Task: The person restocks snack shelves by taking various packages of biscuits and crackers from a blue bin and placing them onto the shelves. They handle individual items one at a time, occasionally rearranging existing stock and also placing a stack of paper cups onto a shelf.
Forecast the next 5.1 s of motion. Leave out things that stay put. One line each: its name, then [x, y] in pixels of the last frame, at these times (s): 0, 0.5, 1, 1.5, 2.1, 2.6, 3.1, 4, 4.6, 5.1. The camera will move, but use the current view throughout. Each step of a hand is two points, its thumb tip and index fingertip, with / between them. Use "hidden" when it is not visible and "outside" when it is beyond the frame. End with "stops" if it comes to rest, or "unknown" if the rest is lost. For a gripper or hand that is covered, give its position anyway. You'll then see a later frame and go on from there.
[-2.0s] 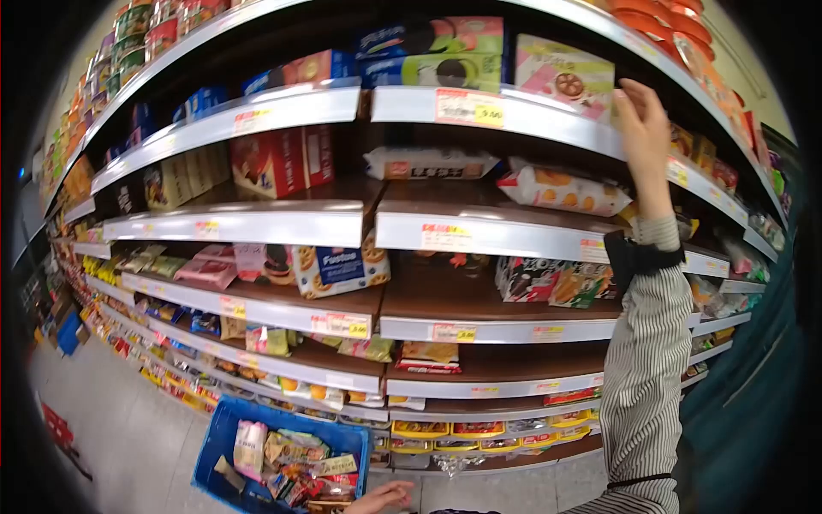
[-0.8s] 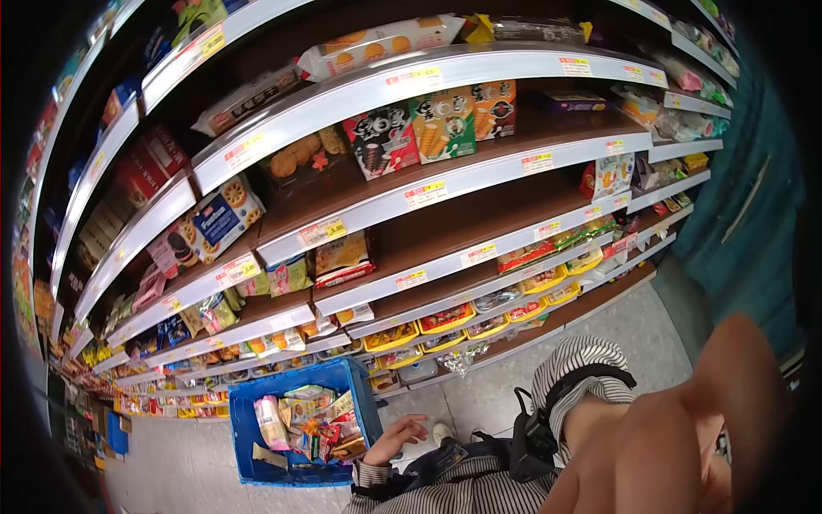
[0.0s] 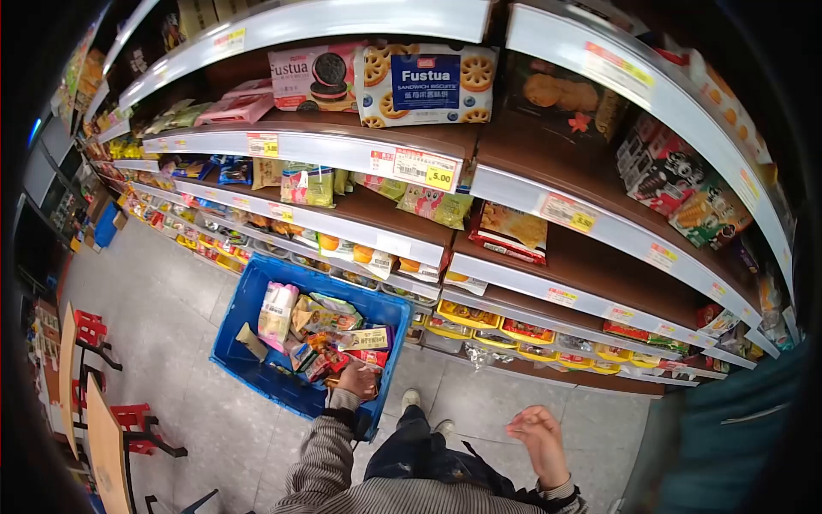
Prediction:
purple and cream biscuit pack: [363, 339] [374, 337] [357, 319] [403, 385] [467, 452] [254, 475] [191, 430] [182, 315] [171, 292] [175, 328]
left hand: [363, 366]/[370, 367] [374, 342]/[372, 326] [368, 336]/[351, 318] [375, 378]/[395, 379] [411, 439]/[417, 422] [238, 473]/[244, 460] [186, 437]/[191, 427] [166, 297]/[184, 305] [172, 262]/[178, 273] [170, 296]/[178, 303]
right hand: [526, 424]/[525, 416] [493, 403]/[491, 396] [480, 387]/[479, 378] [468, 436]/[480, 397] [499, 471]/[512, 446] [278, 476]/[281, 458] [199, 418]/[205, 413] [198, 312]/[209, 308] [186, 309]/[195, 305] [195, 352]/[201, 346]

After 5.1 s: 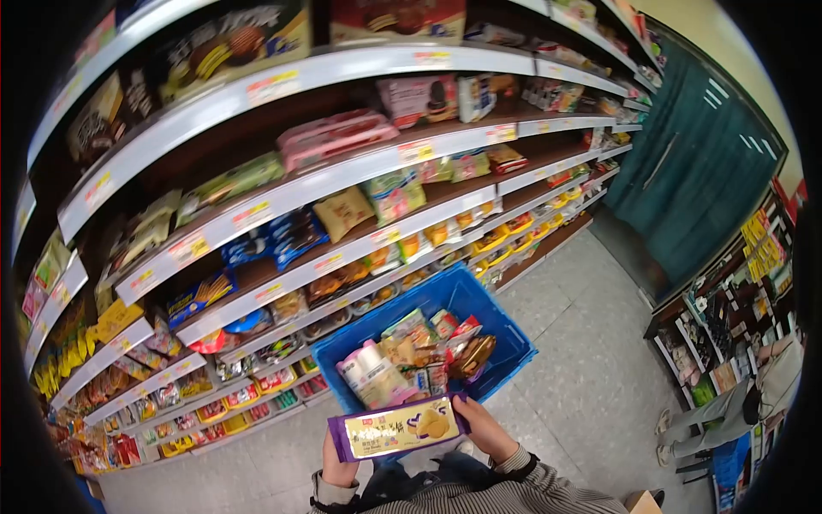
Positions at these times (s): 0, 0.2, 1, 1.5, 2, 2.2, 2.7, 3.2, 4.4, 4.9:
purple and cream biscuit pack: [398, 428] [469, 421] [623, 329] [641, 281] [645, 223] [634, 192] [612, 114] [599, 107] stops
left hand: [335, 429]/[353, 421] [401, 410]/[425, 402] [594, 297]/[603, 308] [616, 255]/[623, 264] [623, 206]/[629, 214] [611, 199]/[615, 206] [589, 178]/[591, 181] [582, 179]/[582, 180] [621, 234]/[623, 235] [621, 328]/[621, 325]
right hand: [454, 397]/[438, 399] [523, 390]/[506, 394] [651, 336]/[640, 337] [663, 290]/[657, 290] [660, 229]/[654, 229] [649, 197]/[647, 195] [628, 118]/[624, 117] [609, 105]/[609, 107] [627, 234]/[622, 236] [628, 287]/[623, 290]

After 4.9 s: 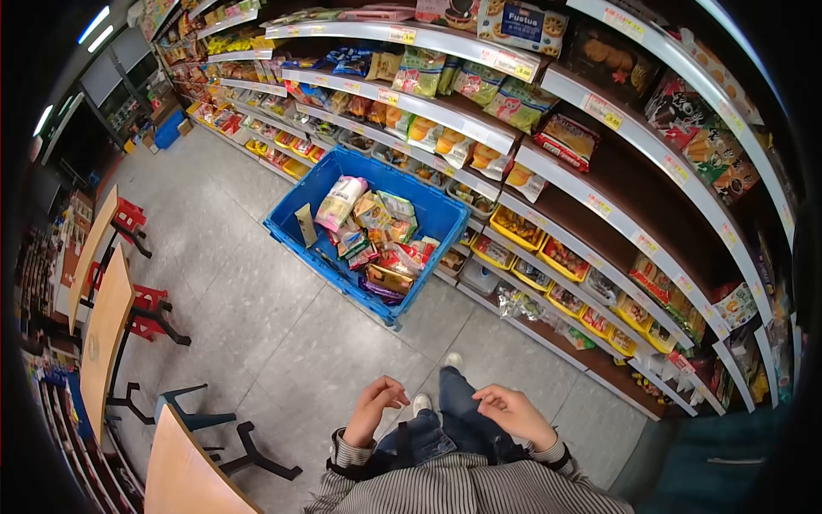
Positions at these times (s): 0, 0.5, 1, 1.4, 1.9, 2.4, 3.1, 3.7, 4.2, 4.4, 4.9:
brown and gold cookie pack: [389, 278] [389, 278] [399, 269] [402, 283] [400, 274] [392, 193] [370, 203] [430, 219] [415, 203] [420, 208] [424, 210]
left hand: [395, 389]/[403, 392] [375, 293]/[381, 296] [393, 266]/[393, 263] [392, 282]/[389, 282] [390, 272]/[389, 269] [371, 194]/[376, 193] [352, 201]/[364, 180] [369, 213]/[392, 187] [377, 212]/[392, 193] [384, 215]/[396, 198] [397, 214]/[407, 191]
right hand: [482, 408]/[477, 398] [446, 304]/[440, 297] [475, 288]/[472, 282] [481, 324]/[484, 314] [444, 326]/[446, 318] [404, 274]/[426, 264] [386, 249]/[439, 229] [472, 231]/[481, 228] [461, 228]/[491, 221] [415, 246]/[449, 213] [423, 242]/[447, 210]

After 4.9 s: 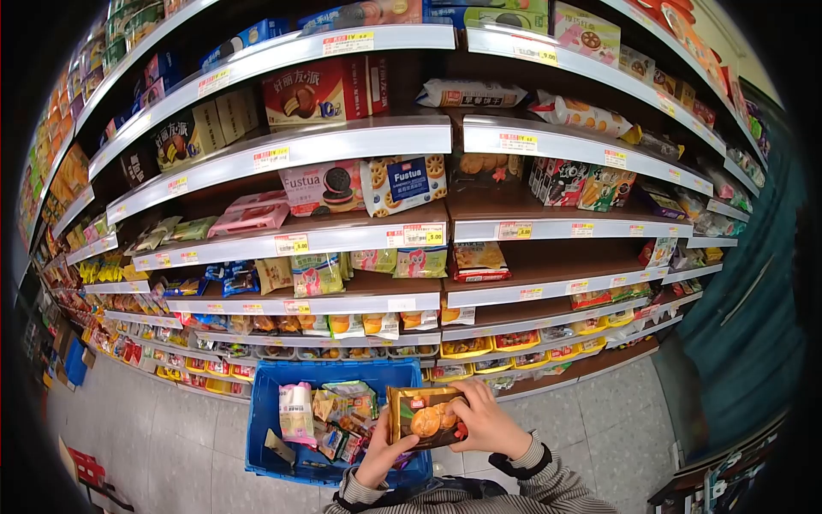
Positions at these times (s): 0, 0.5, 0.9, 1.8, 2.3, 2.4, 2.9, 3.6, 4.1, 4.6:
brown and gold cookie pack: [430, 416] [497, 188] [484, 169] [490, 175] stops
white and red fruit biscuit pack: [394, 423] [394, 423] [394, 423] [394, 423] [392, 435] [392, 435] [377, 418] [424, 444] [418, 431] [434, 426]
left hand: [416, 436]/[397, 406] [386, 441]/[391, 431] [369, 445]/[374, 435] [380, 420]/[381, 417] [371, 428]/[367, 427] [372, 427]/[368, 427] [365, 416]/[366, 414] [387, 420]/[388, 421] [389, 415]/[387, 415] [411, 415]/[409, 412]
right hand: [453, 441]/[457, 409] [513, 229]/[514, 179] [499, 195]/[497, 159] [486, 439]/[482, 434] [506, 466]/[505, 459] [504, 463]/[504, 457] [480, 452]/[478, 443] [466, 448]/[463, 420] [447, 491]/[437, 473] [443, 462]/[458, 437]

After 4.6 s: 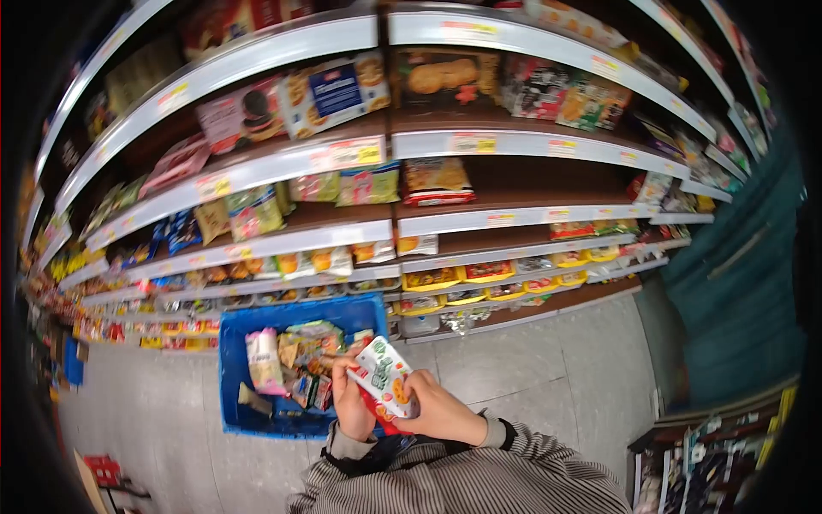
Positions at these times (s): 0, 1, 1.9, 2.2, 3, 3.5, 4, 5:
white and red fruit biscuit pack: [383, 382] [397, 359] [387, 416] [511, 407] [635, 215] [628, 186] stops
left hand: [356, 370]/[353, 367] [394, 403]/[385, 376] [387, 459]/[384, 420] [497, 440]/[498, 409] [635, 226]/[625, 212] [626, 186]/[616, 172] [628, 196]/[619, 176] [518, 442]/[506, 435]
right hand: [395, 424]/[411, 394] [401, 381]/[417, 361] [384, 447]/[403, 431] [502, 443]/[521, 427] [644, 360]/[645, 357] [659, 313]/[660, 311] [668, 299]/[666, 297] [565, 399]/[558, 395]

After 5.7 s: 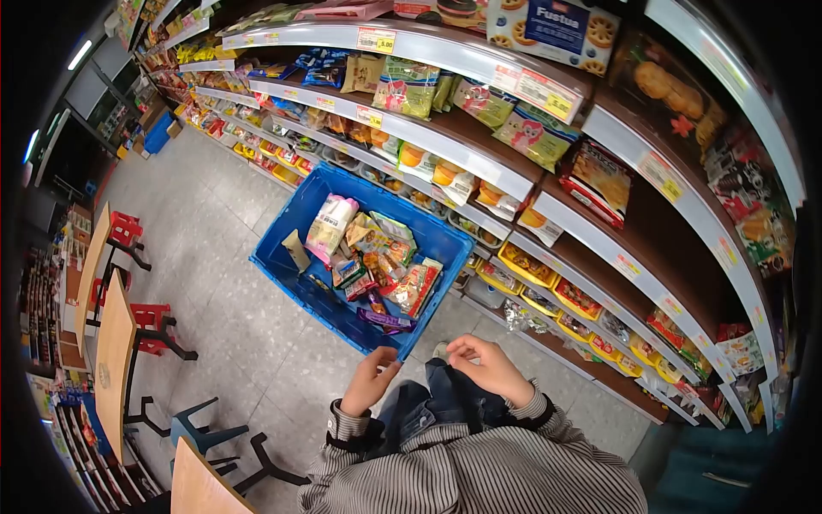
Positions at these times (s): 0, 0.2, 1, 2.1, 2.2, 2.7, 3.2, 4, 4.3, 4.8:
green cracker pack: hidden hidden hidden [359, 271] [355, 258] [380, 247] [412, 286] [462, 349] [501, 390] [462, 365]
dark red cracker pack: hidden hidden hidden [353, 286] [353, 281] [366, 268] [342, 269] [391, 325] [419, 333] [409, 328]
left hand: [399, 366]/[396, 354] [387, 333]/[383, 323] [370, 299]/[373, 268] [357, 278]/[349, 272] [354, 276]/[350, 273] [350, 271]/[356, 258] [327, 317]/[351, 308] [376, 341]/[383, 304] [394, 350]/[401, 309] [412, 354]/[424, 313]
right hand: [453, 360]/[452, 352] [447, 338]/[447, 329] [388, 369]/[395, 367] [393, 370]/[400, 367] [394, 366]/[401, 362] [398, 311]/[399, 309] [452, 293]/[422, 273] [458, 380]/[472, 350] [488, 417]/[509, 393] [462, 407]/[482, 394]

